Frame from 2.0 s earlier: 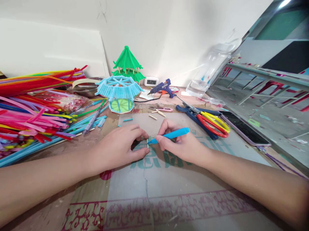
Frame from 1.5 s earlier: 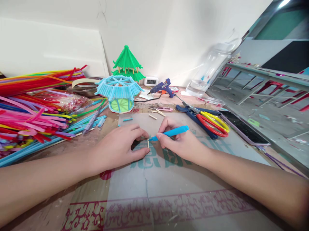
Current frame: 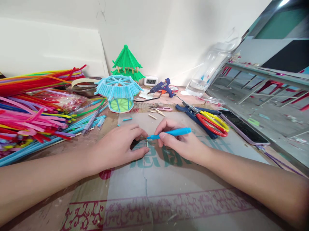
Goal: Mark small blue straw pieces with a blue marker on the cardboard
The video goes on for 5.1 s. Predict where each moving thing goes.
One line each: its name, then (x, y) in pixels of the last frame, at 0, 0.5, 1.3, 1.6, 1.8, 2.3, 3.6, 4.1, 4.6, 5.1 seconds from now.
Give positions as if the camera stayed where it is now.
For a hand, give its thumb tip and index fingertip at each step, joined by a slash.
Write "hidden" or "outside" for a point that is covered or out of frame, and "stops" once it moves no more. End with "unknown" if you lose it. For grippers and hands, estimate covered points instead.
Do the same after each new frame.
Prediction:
blue marker: (170, 133) (169, 138) (169, 136) (169, 138) (169, 140) (169, 139) (169, 139) (169, 133) (169, 133) (168, 131)
left hand: (147, 149)/(146, 140) (148, 148)/(144, 141) (147, 143)/(145, 142) (146, 142)/(146, 142) (146, 142)/(145, 143) (146, 142)/(146, 143) (146, 141)/(146, 143) (145, 141)/(146, 143) (148, 148)/(145, 139) (148, 148)/(145, 140)
right hand: (157, 136)/(159, 137) (156, 141)/(160, 142) (155, 139)/(160, 140) (155, 141)/(160, 142) (156, 143)/(159, 144) (156, 141)/(159, 142) (156, 142)/(159, 143) (156, 135)/(159, 137) (156, 134)/(160, 137) (156, 132)/(160, 135)

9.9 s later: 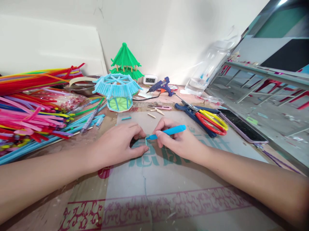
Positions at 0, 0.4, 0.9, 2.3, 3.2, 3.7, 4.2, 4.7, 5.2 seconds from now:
left hand: (147, 147)/(141, 140) (146, 142)/(146, 140) (144, 140)/(145, 142) (146, 146)/(146, 138) (146, 147)/(145, 139) (146, 147)/(144, 139) (146, 146)/(144, 139) (143, 147)/(147, 139) (145, 147)/(144, 140)
right hand: (155, 133)/(158, 136) (155, 133)/(158, 136) (154, 139)/(158, 142) (155, 134)/(158, 137) (154, 133)/(158, 135) (153, 138)/(158, 139) (155, 135)/(158, 138) (155, 133)/(158, 136) (155, 138)/(159, 141)

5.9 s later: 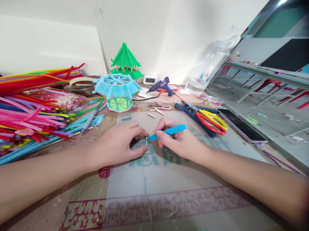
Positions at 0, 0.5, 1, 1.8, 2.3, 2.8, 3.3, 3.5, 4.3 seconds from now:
left hand: (146, 147)/(146, 139) (146, 146)/(146, 138) (148, 146)/(147, 137) (147, 146)/(146, 137) (146, 145)/(146, 137) (147, 146)/(146, 137) (147, 146)/(145, 138) (147, 146)/(145, 137) (143, 139)/(148, 140)

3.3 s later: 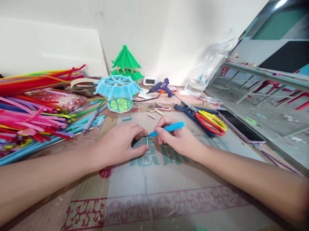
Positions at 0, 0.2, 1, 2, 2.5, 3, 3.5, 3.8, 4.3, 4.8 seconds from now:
blue marker: (167, 130) (167, 133) (168, 137) (166, 137) (166, 138) (166, 137) (168, 135) stops
left hand: (147, 146)/(145, 139) (148, 146)/(146, 137) (143, 139)/(148, 141) stops
right hand: (155, 130)/(158, 133) (155, 134)/(158, 137) (154, 139)/(159, 140) (152, 138)/(158, 138) (152, 137)/(157, 138) (153, 138)/(158, 139) (156, 134)/(160, 138) (157, 133)/(162, 137) (155, 136)/(161, 139) (154, 136)/(160, 140)

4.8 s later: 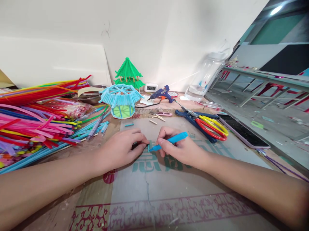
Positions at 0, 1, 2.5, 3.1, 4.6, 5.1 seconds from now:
blue marker: (169, 142) (167, 143) (168, 142) (169, 134) stops
left hand: (144, 145)/(147, 147) (144, 144)/(148, 147) (147, 154)/(146, 146) stops
right hand: (156, 142)/(161, 146) (155, 142)/(160, 145) (156, 140)/(161, 145) (156, 137)/(156, 137) stops

